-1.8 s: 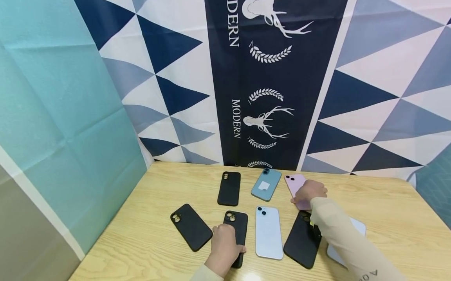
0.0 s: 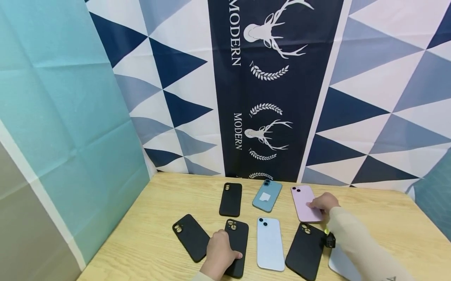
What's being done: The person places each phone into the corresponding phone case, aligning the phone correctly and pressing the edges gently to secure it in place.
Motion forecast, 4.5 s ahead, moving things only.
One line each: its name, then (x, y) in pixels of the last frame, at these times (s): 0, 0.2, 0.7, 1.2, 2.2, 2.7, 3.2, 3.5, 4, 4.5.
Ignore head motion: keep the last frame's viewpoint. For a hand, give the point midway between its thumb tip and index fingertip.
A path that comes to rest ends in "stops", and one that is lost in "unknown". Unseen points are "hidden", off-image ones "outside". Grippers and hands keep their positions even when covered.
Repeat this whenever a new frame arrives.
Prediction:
pink phone: (306, 203) (306, 203) (307, 203) (307, 202) (309, 202) (301, 202) (293, 203) (288, 203) (283, 207) (276, 211)
black phone case: (235, 247) (234, 248) (233, 248) (235, 246) (234, 239) (234, 236) (236, 233) (240, 233) stops
left hand: (241, 248) (237, 244) (233, 242) (235, 239) (233, 235) (233, 233) (234, 229) (238, 229) stops

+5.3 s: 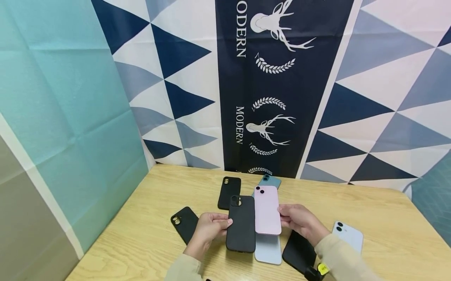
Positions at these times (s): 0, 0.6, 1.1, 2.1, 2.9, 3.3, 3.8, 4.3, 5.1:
pink phone: (267, 210) (266, 214) (263, 218) (264, 221) (256, 220) stops
black phone case: (241, 223) (243, 223) (244, 223) (250, 221) (253, 220) (255, 222) stops
left hand: (239, 220) (240, 220) (242, 220) (247, 218) (250, 217) (253, 219) stops
right hand: (284, 208) (281, 213) (277, 217) (272, 220) (270, 220) (273, 220) (277, 223) (277, 223) (271, 222)

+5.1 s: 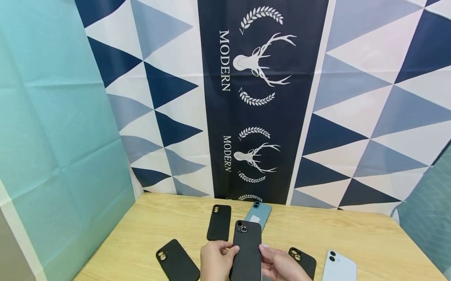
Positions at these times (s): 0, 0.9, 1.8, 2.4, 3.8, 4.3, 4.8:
pink phone: (247, 253) (249, 251) (248, 244) (247, 246) (242, 238) (246, 235) (248, 235)
black phone case: (247, 252) (248, 249) (248, 244) (247, 246) (242, 238) (246, 235) (248, 235)
left hand: (244, 246) (244, 245) (244, 240) (253, 251) (247, 244) (251, 251) (251, 254)
right hand: (261, 251) (260, 250) (261, 244) (259, 244) (254, 257) (258, 255) (260, 255)

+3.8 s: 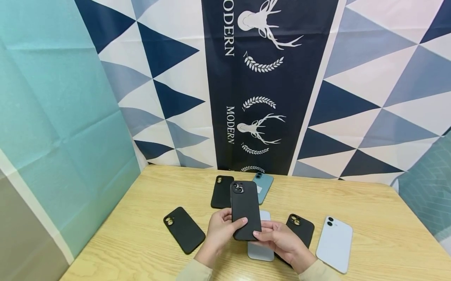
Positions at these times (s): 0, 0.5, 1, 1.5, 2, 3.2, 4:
pink phone: (246, 211) (250, 208) (251, 208) (251, 208) (247, 206) (249, 219) (246, 224)
black phone case: (246, 211) (250, 208) (251, 208) (251, 208) (247, 206) (249, 219) (246, 224)
left hand: (251, 216) (255, 222) (255, 225) (254, 225) (252, 223) (249, 217) (245, 220)

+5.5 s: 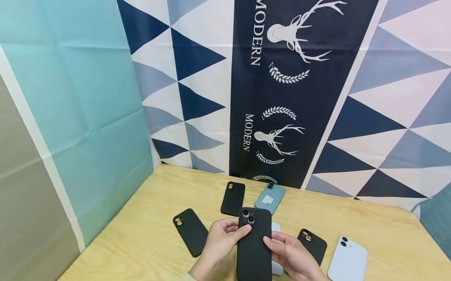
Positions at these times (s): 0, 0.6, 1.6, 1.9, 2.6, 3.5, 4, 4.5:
pink phone: (254, 244) (259, 245) (267, 255) (267, 254) (267, 255) (266, 257) stops
black phone case: (254, 244) (259, 245) (267, 255) (267, 254) (267, 255) (266, 257) stops
left hand: (257, 226) (261, 226) (269, 239) (270, 239) (270, 236) (268, 229) stops
right hand: (267, 236) (272, 234) (283, 231) (282, 232) (286, 228) (282, 232) stops

